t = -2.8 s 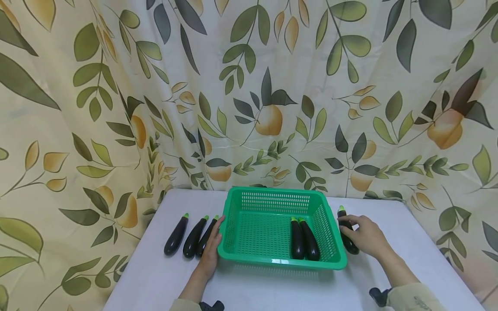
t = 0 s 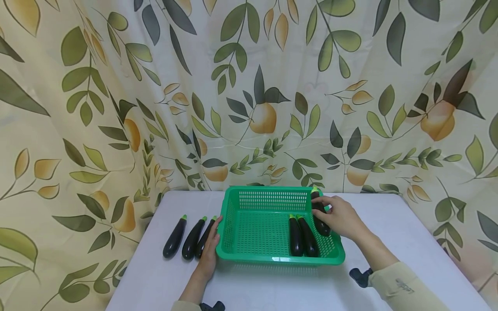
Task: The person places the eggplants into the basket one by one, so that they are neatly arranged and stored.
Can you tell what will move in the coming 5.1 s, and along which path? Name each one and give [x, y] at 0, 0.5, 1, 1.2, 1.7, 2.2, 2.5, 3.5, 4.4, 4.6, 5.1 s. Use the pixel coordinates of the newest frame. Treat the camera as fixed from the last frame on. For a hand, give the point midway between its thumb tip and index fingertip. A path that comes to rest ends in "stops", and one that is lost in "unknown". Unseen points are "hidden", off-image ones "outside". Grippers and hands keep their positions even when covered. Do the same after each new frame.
dark purple eggplant with green stem: [320, 213] [314, 215] [307, 216] [304, 217] [300, 220] [294, 222] [291, 225] [283, 229] [279, 233] stops
right hand: [321, 207] [315, 208] [309, 211] [307, 212] [303, 213] [297, 216] [294, 217] [284, 224] [281, 230] stops

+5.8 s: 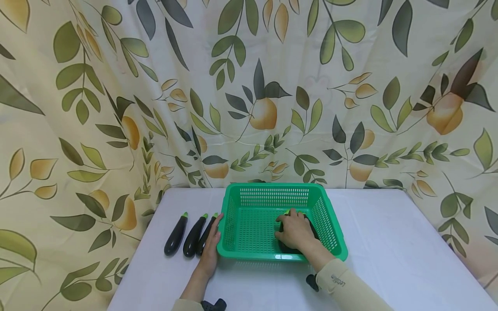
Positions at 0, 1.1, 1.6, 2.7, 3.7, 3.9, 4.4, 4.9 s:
right hand: [285, 226] [292, 218] [301, 214] [322, 209] [335, 214] stops

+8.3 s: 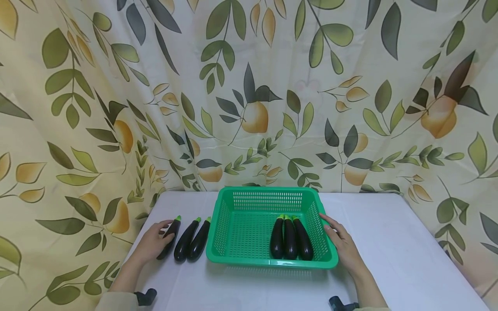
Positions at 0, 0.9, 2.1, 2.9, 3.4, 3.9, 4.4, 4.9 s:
dark purple eggplant with green stem: [169, 238] [170, 238] [180, 225] [188, 220] [197, 217] [204, 215] [211, 214] [219, 215]
left hand: [182, 228] [182, 230] [193, 220] [201, 215] [210, 213] [218, 213] [225, 211] [232, 212]

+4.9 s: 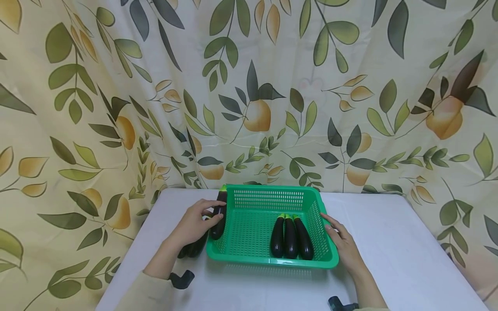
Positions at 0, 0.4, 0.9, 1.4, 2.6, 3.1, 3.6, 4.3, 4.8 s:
dark purple eggplant with green stem: [219, 213] [224, 216] [229, 218] [233, 222] [237, 232] [235, 232] stops
left hand: [233, 210] [239, 211] [243, 214] [249, 218] [252, 232] stops

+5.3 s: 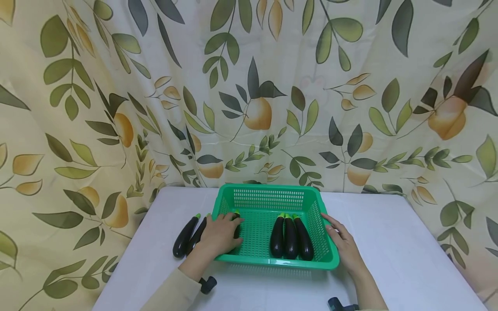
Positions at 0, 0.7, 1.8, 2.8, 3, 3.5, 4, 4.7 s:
left hand: [252, 228] [251, 222] [232, 208] [201, 217] [199, 219] [200, 223] stops

